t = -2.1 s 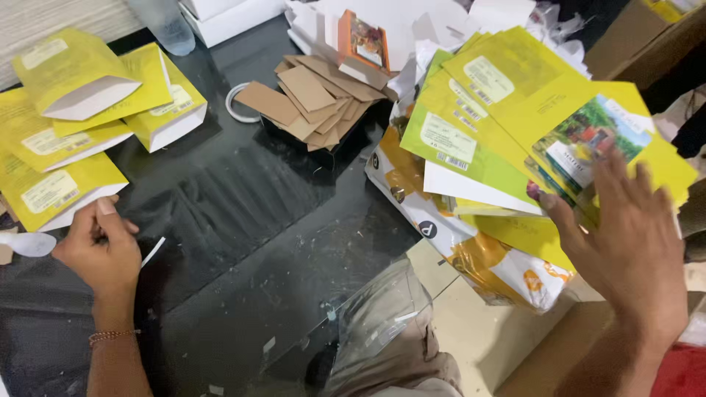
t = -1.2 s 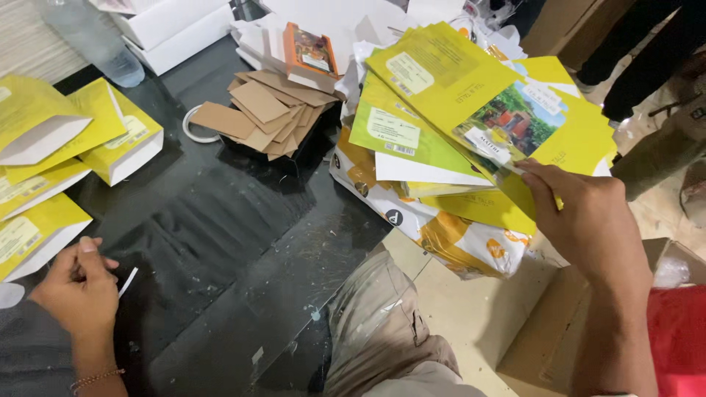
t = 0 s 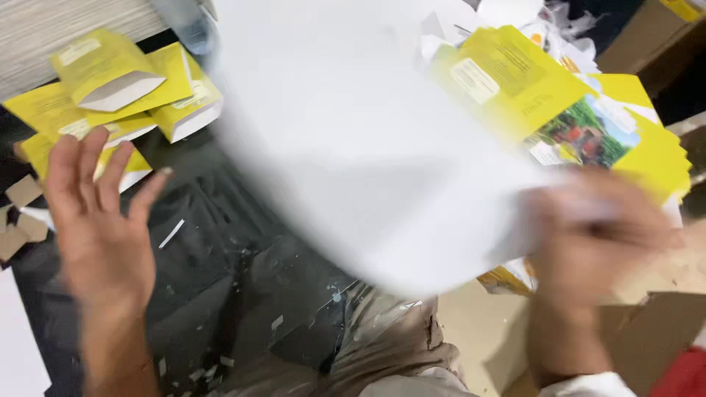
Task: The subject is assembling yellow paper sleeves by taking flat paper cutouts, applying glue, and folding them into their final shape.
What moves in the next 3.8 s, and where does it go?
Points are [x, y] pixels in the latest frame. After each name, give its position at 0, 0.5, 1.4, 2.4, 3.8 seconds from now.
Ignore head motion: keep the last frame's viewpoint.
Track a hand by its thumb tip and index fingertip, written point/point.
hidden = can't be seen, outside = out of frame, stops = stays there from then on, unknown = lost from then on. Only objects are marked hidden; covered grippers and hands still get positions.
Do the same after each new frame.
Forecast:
yellow printed paper sleeve: [370, 149] [235, 292] [242, 291] [222, 306] [228, 293]
left hand: [94, 213]/[82, 153] [140, 348]/[124, 356] [180, 350]/[159, 341] [167, 357]/[155, 345] [127, 325]/[139, 265]
right hand: [551, 191]/[567, 191] [350, 197]/[313, 196] [293, 232]/[286, 197] [290, 253]/[265, 225] [275, 279]/[257, 246]

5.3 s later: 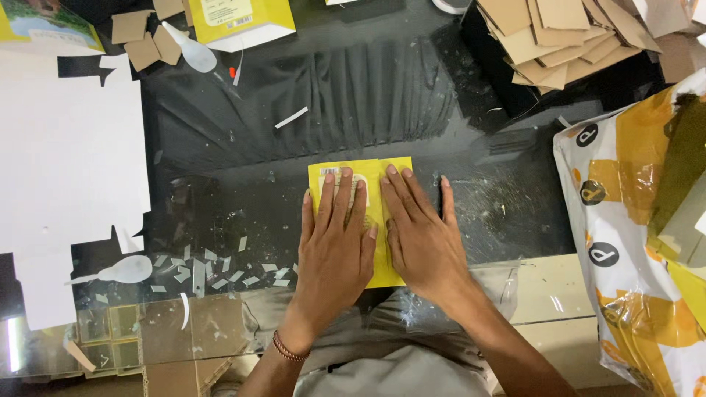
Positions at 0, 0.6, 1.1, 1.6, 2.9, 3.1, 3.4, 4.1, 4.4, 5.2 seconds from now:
yellow printed paper sleeve: [364, 223] [362, 226] [361, 226] [364, 230] [335, 208] [332, 203] [336, 203] [330, 228] stops
small translucent glue bottle: [127, 270] [127, 270] [127, 270] [127, 270] [105, 275] [181, 287] [340, 262] [345, 223] [347, 222] [339, 232]
left hand: [374, 227]/[365, 185] [373, 229]/[364, 185] [355, 215]/[321, 172] [353, 299]/[321, 249] [103, 266]/[99, 255] [199, 289]/[171, 266] [356, 269]/[344, 247] [359, 216]/[350, 206] [361, 216]/[352, 204] [352, 225]/[344, 212]
right hand: [393, 223]/[383, 182] [384, 226]/[370, 188] [376, 240]/[367, 189] [370, 249]/[369, 190] [377, 274]/[387, 245] [377, 264]/[383, 249] [375, 267]/[386, 246] [384, 294]/[398, 217] [385, 294]/[397, 218] [391, 260]/[396, 222]

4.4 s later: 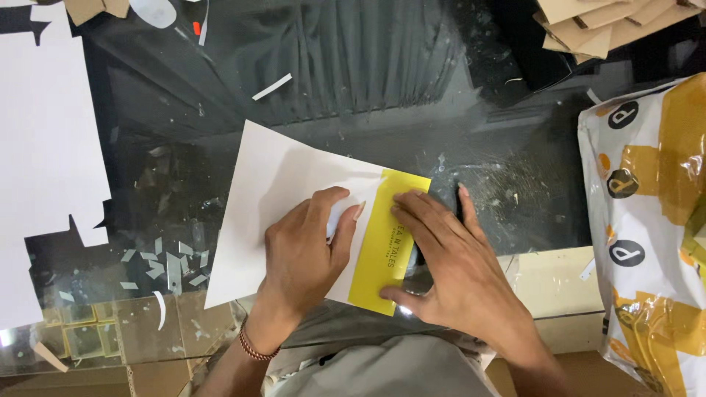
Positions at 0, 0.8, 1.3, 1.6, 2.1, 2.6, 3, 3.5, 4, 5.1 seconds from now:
yellow printed paper sleeve: [318, 222] [317, 222] [315, 222] [322, 233] [317, 233] stops
small translucent glue bottle: [336, 215] [327, 227] [330, 213] [316, 226] [298, 252] [307, 182] [310, 186] [315, 221] [316, 253] [322, 303]
left hand: [353, 210]/[343, 196] [342, 221]/[333, 205] [344, 211]/[337, 198] [327, 229]/[323, 211] [314, 249]/[320, 231] [324, 185]/[324, 174] [326, 187]/[328, 186] [332, 226]/[334, 212] [331, 258]/[331, 241] [335, 308]/[331, 297]
right hand: [379, 294]/[395, 211] [387, 259]/[394, 216] [388, 259]/[394, 215] [402, 251]/[393, 201] [409, 257]/[392, 199] [396, 277]/[394, 201] stops

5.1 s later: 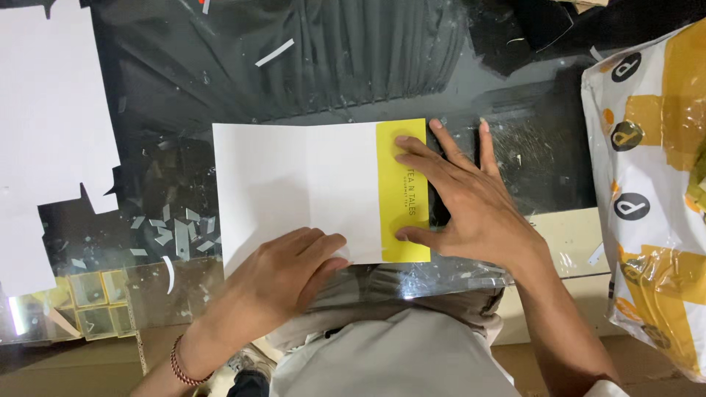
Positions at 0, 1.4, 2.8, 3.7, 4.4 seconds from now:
yellow printed paper sleeve: [322, 194] [316, 167] [365, 161] stops
small translucent glue bottle: [329, 256] [113, 230] stops
left hand: [342, 261]/[338, 251] [121, 226]/[94, 226] [361, 166]/[364, 110] [365, 165]/[365, 115] [366, 166]/[363, 117]
right hand: [400, 234]/[398, 159] [392, 207]/[395, 136] [408, 208]/[397, 135] stops

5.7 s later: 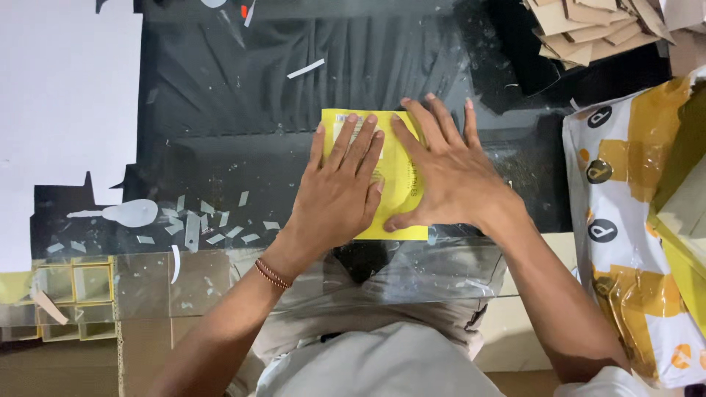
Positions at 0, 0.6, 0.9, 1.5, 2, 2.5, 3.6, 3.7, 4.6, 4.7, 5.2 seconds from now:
left hand: [381, 181]/[382, 133] [382, 183]/[382, 136] [383, 181]/[384, 135] [383, 184]/[390, 155] [395, 212]/[391, 162] [401, 233]/[390, 170] [392, 174]/[388, 138] [393, 170]/[387, 134] [400, 105]/[382, 104] [402, 100]/[382, 101] [355, 161]/[315, 131]
right hand: [385, 235]/[394, 120] [396, 274]/[408, 201] [444, 213]/[481, 141] [426, 190]/[416, 159] [416, 201]/[407, 154] [416, 202]/[408, 153] [419, 198]/[411, 153] [419, 198]/[411, 152] [420, 200]/[412, 155] [419, 202]/[412, 156] [436, 171]/[444, 147]

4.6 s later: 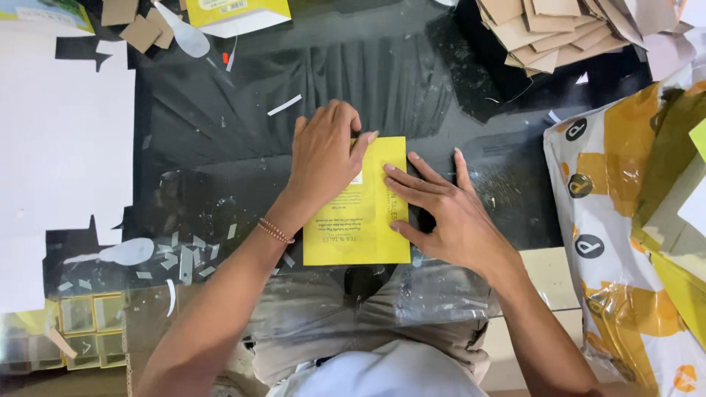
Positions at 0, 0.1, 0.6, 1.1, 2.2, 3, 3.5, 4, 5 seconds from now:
yellow printed paper sleeve: [356, 202] [356, 203] [354, 203] [359, 219] [345, 236] [367, 277] [381, 294] [382, 290] [359, 194]
left hand: [371, 133]/[353, 134] [372, 128]/[353, 131] [321, 194]/[286, 167] [343, 232]/[310, 196] [293, 260]/[266, 202] [284, 293]/[277, 220] [286, 294]/[303, 216] [283, 302]/[298, 224] [279, 259]/[278, 236]
right hand: [395, 225]/[383, 182] [394, 226]/[384, 182] [407, 196]/[415, 172] [418, 206]/[426, 180] [415, 269]/[406, 225] [446, 351]/[432, 285] unknown

